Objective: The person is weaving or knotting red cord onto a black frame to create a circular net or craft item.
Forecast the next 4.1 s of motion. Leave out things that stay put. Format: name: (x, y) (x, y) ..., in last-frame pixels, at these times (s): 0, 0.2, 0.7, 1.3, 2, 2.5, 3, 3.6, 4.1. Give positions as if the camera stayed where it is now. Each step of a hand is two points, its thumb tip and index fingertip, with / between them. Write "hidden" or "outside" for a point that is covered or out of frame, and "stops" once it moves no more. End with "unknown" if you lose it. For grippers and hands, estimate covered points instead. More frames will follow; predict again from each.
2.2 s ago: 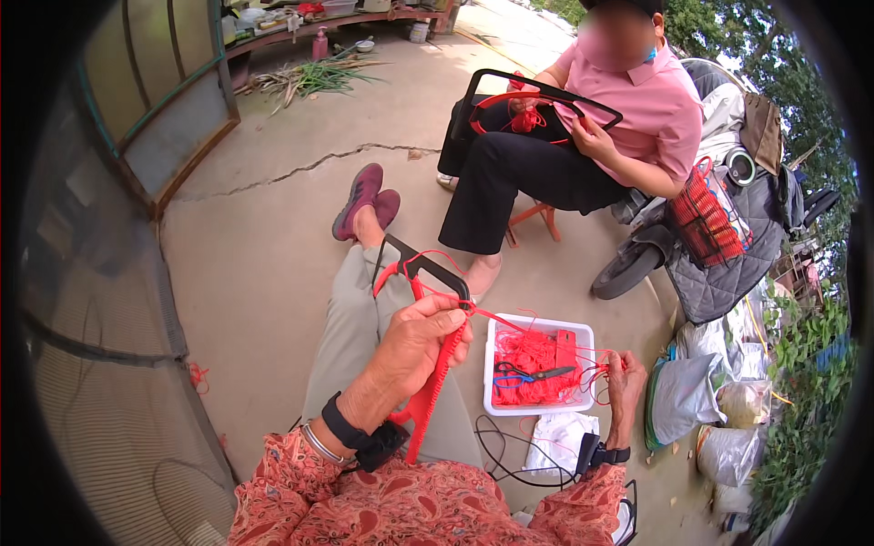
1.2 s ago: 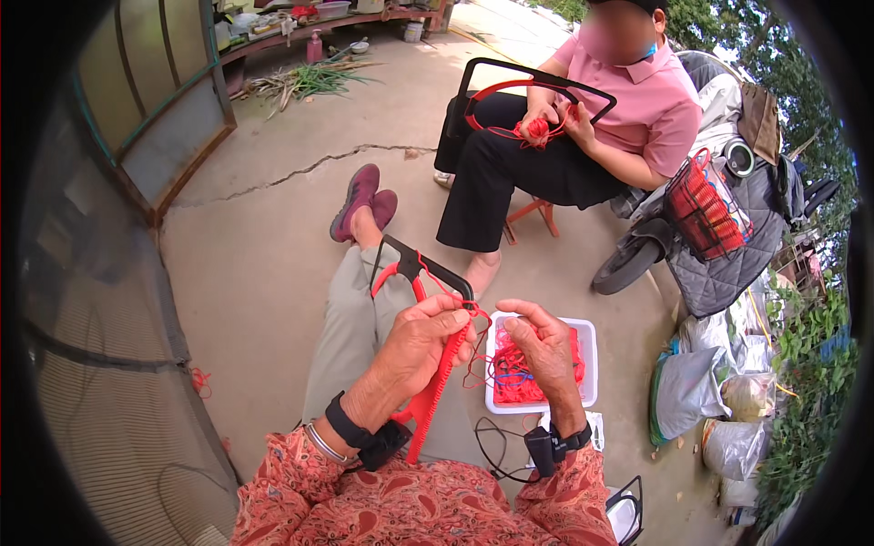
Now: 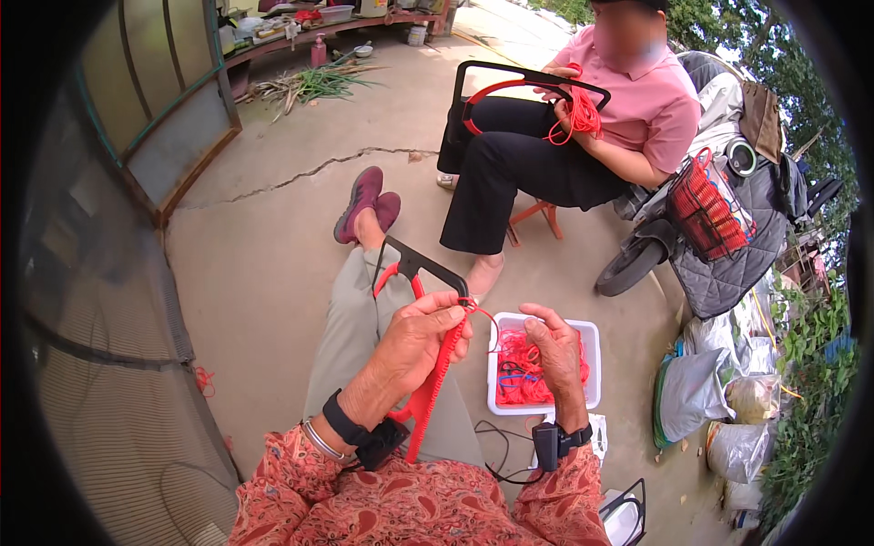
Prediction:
black frame partly wrapped in red cord: (427, 341) (428, 341) (427, 337) (425, 340) (423, 336) (426, 338) (422, 336) (412, 337) (383, 337)
bundle of red cord: (535, 344) (488, 350) (475, 361) (535, 304) (499, 319) (511, 320) (495, 331) (472, 324) (424, 330)
left hand: (459, 308)/(463, 301) (456, 309)/(463, 299) (461, 307)/(469, 300) (450, 304)/(468, 309) (445, 300)/(452, 296) (457, 301)/(465, 308) (447, 300)/(457, 306) (430, 306)/(437, 300) (384, 306)/(395, 301)
right hand: (530, 325)/(525, 316) (484, 316)/(475, 310) (462, 334)/(466, 353) (532, 262)/(534, 262) (466, 301)/(478, 306) (492, 302)/(494, 308) (485, 304)/(480, 310) (453, 303)/(452, 296) (402, 303)/(407, 291)

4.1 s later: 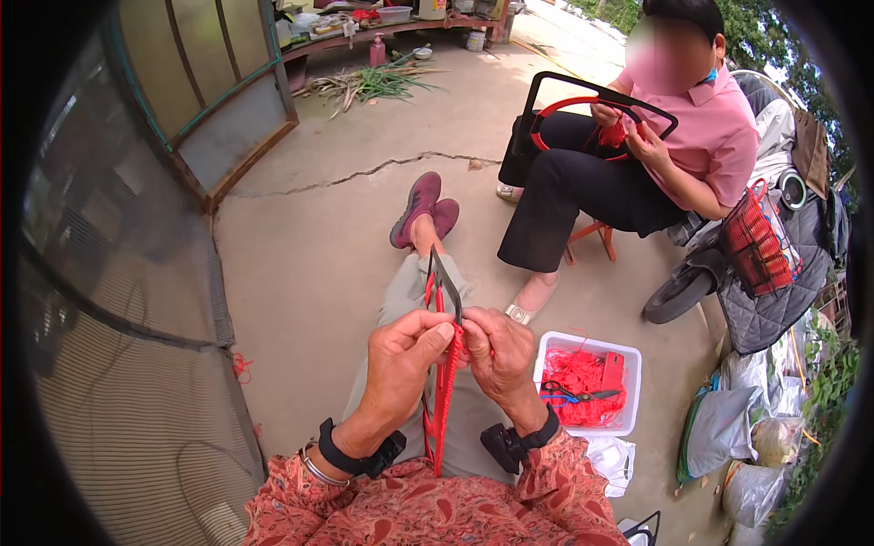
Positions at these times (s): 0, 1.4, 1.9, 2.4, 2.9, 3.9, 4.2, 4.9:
black frame partly wrapped in red cord: (441, 355) (449, 346) (453, 353) (464, 350) (442, 345) (469, 350) (467, 349) (459, 351)
bundle of red cord: (483, 352) (504, 338) (482, 343) (504, 354) (508, 351) (504, 336) (506, 341) (507, 364)
left hand: (446, 325)/(456, 320) (458, 323)/(465, 313) (463, 323)/(473, 309) (446, 313)/(455, 303) (250, 467)/(216, 372) (475, 325)/(485, 306) (480, 327)/(491, 315) (471, 322)/(473, 316)
right hand: (463, 323)/(470, 312) (481, 328)/(481, 322) (475, 301)/(475, 300) (504, 312)/(503, 297) (480, 334)/(480, 321) (503, 283)/(502, 282) (505, 289)/(503, 286) (512, 320)/(504, 322)

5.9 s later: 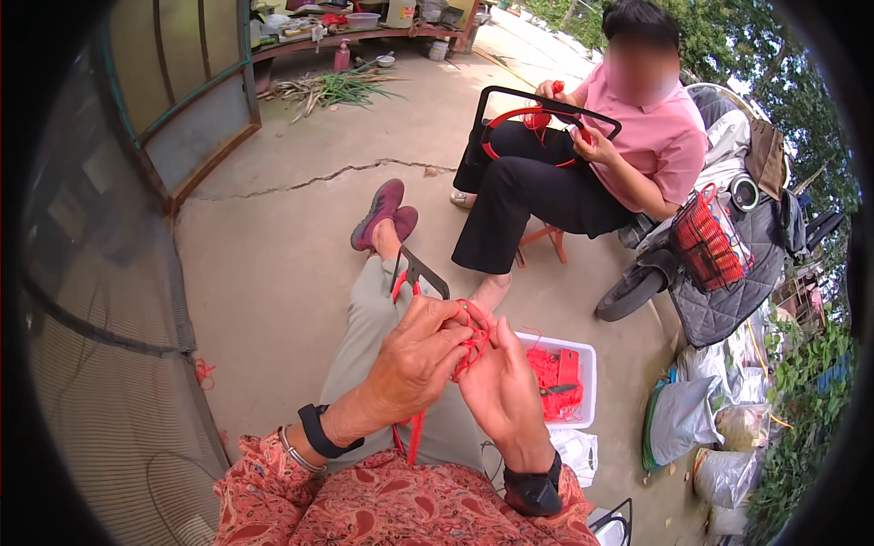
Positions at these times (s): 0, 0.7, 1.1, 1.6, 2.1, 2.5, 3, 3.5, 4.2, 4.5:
bundle of red cord: (468, 343) (451, 352) (442, 347) (433, 330) (440, 316) (628, 254) (688, 314) (484, 330) (604, 368) (537, 362)
left hand: (463, 350)/(473, 331) (445, 341)/(453, 331) (437, 350)/(444, 334) (413, 301)/(431, 284) (437, 291)/(430, 288) (431, 293)/(419, 293) (443, 298)/(432, 299) (445, 301)/(434, 301) (451, 296)/(440, 299) (452, 297)/(442, 303)
right hand: (504, 319)/(468, 303) (458, 358)/(462, 336) (461, 362)/(456, 350) (500, 316)/(496, 301) (457, 287)/(449, 287) (655, 243)/(644, 233) (713, 282)/(705, 283) (467, 323)/(466, 312) (625, 362)/(623, 374) (535, 357)/(535, 355)

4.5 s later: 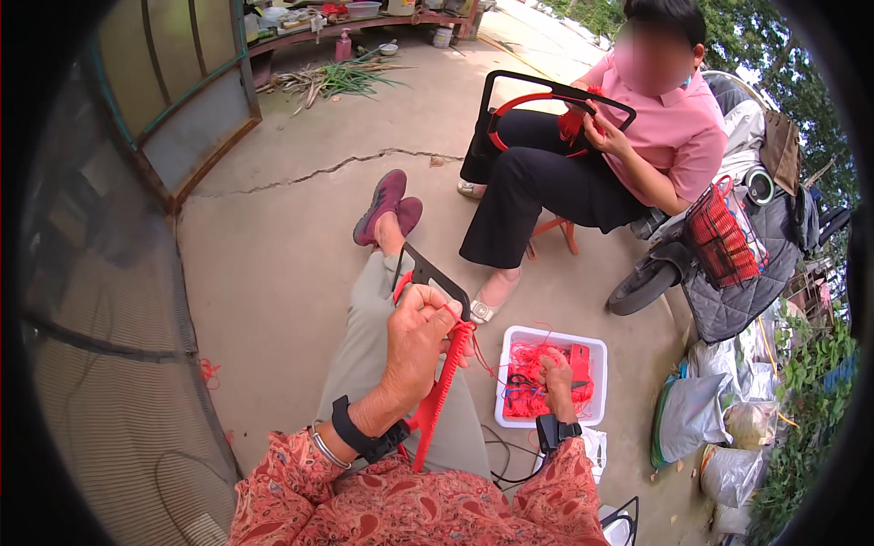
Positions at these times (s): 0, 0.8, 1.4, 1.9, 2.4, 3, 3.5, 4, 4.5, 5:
bundle of red cord: (549, 360) (534, 344) (514, 329) (522, 323) (455, 322) (434, 320) (435, 279) (756, 285) (689, 304) (476, 305)
left hand: (457, 301)/(447, 308) (451, 310)/(446, 302) (449, 308)/(452, 300) (438, 305)/(439, 304) (447, 325)/(448, 312) (431, 310)/(427, 309) (415, 271)/(414, 256) (440, 340)/(458, 334) (418, 318)/(444, 308) (423, 314)/(434, 309)
right hand: (546, 355)/(546, 353) (527, 334)/(525, 325) (505, 322)/(501, 320) (510, 314)/(505, 312) (451, 335)/(468, 278) (433, 336)/(457, 268) (439, 285)/(436, 245) (763, 268)/(754, 259) (694, 296)/(684, 292) (460, 320)/(459, 303)

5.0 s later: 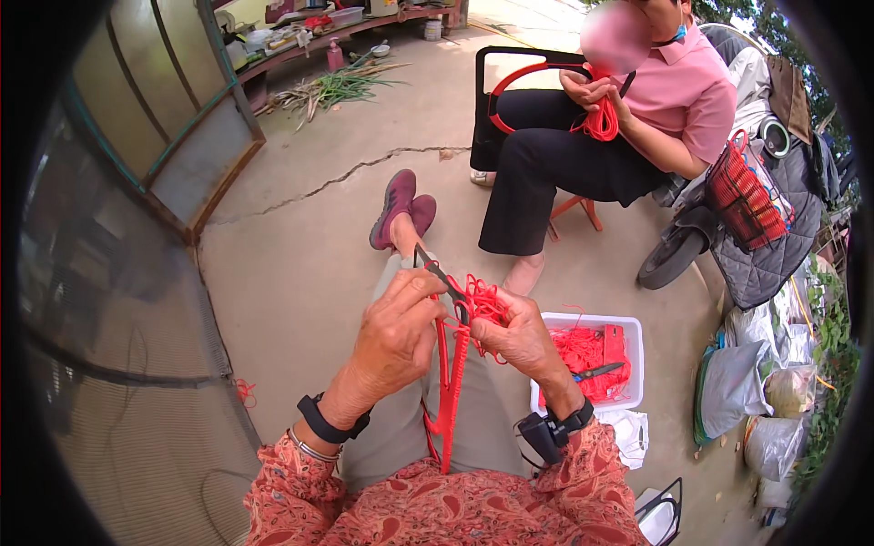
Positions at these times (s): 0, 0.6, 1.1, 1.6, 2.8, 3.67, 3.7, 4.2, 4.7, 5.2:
black frame partly wrapped in red cord: (442, 354) (436, 354) (437, 358) (447, 360) (445, 359) (445, 357) (444, 357) (442, 352) (439, 356) (434, 374)
bundle of red cord: (483, 303) (582, 301) (641, 290) (521, 300) (663, 331) (535, 308) (524, 305) (453, 311) (446, 306) (655, 222)
left hand: (427, 319)/(436, 313) (429, 320)/(440, 314) (432, 324)/(446, 315) (448, 327)/(462, 311) (456, 323)/(468, 312) (440, 314)/(454, 306) (440, 316)/(454, 309) (449, 321)/(445, 296) (432, 297)/(438, 292) (458, 264)/(455, 240)
right hand: (467, 321)/(466, 302) (570, 311)/(559, 303) (637, 299)/(634, 314) (512, 312)/(504, 303) (673, 320)/(670, 327) (527, 310)/(523, 324) (515, 313)/(513, 325) (465, 321)/(453, 300) (476, 324)/(469, 299) (658, 228)/(634, 237)

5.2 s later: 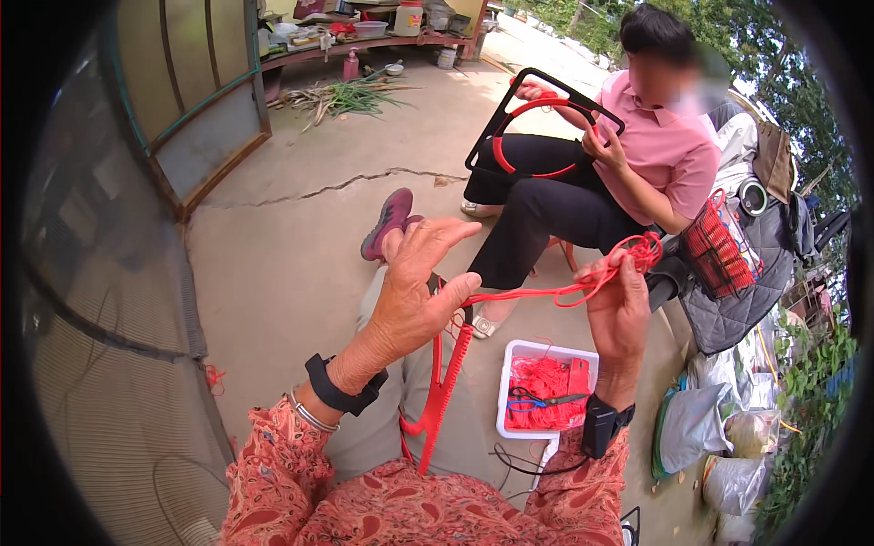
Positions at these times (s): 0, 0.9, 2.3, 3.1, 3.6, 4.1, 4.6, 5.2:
black frame partly wrapped in red cord: (437, 363) (457, 358) (451, 351) (443, 348) (447, 357) (440, 357) (442, 354) (447, 356)
bundle of red cord: (634, 255) (581, 331) (516, 329) (520, 353) (542, 353) (538, 314) (473, 282) (462, 303)
left hand: (471, 269)/(470, 249) (478, 322)/(484, 333) (474, 319)/(478, 319) (467, 322)/(479, 330) (484, 326)/(494, 337) (468, 318)/(478, 317) (464, 282)/(467, 270) (463, 329)/(466, 322)
right hand: (635, 261)/(614, 266) (580, 338)/(574, 339) (517, 336)/(506, 337) (507, 369)/(513, 376) (537, 361)/(540, 379) (532, 315)/(532, 317) (474, 288)/(479, 279) (485, 323)/(482, 314)

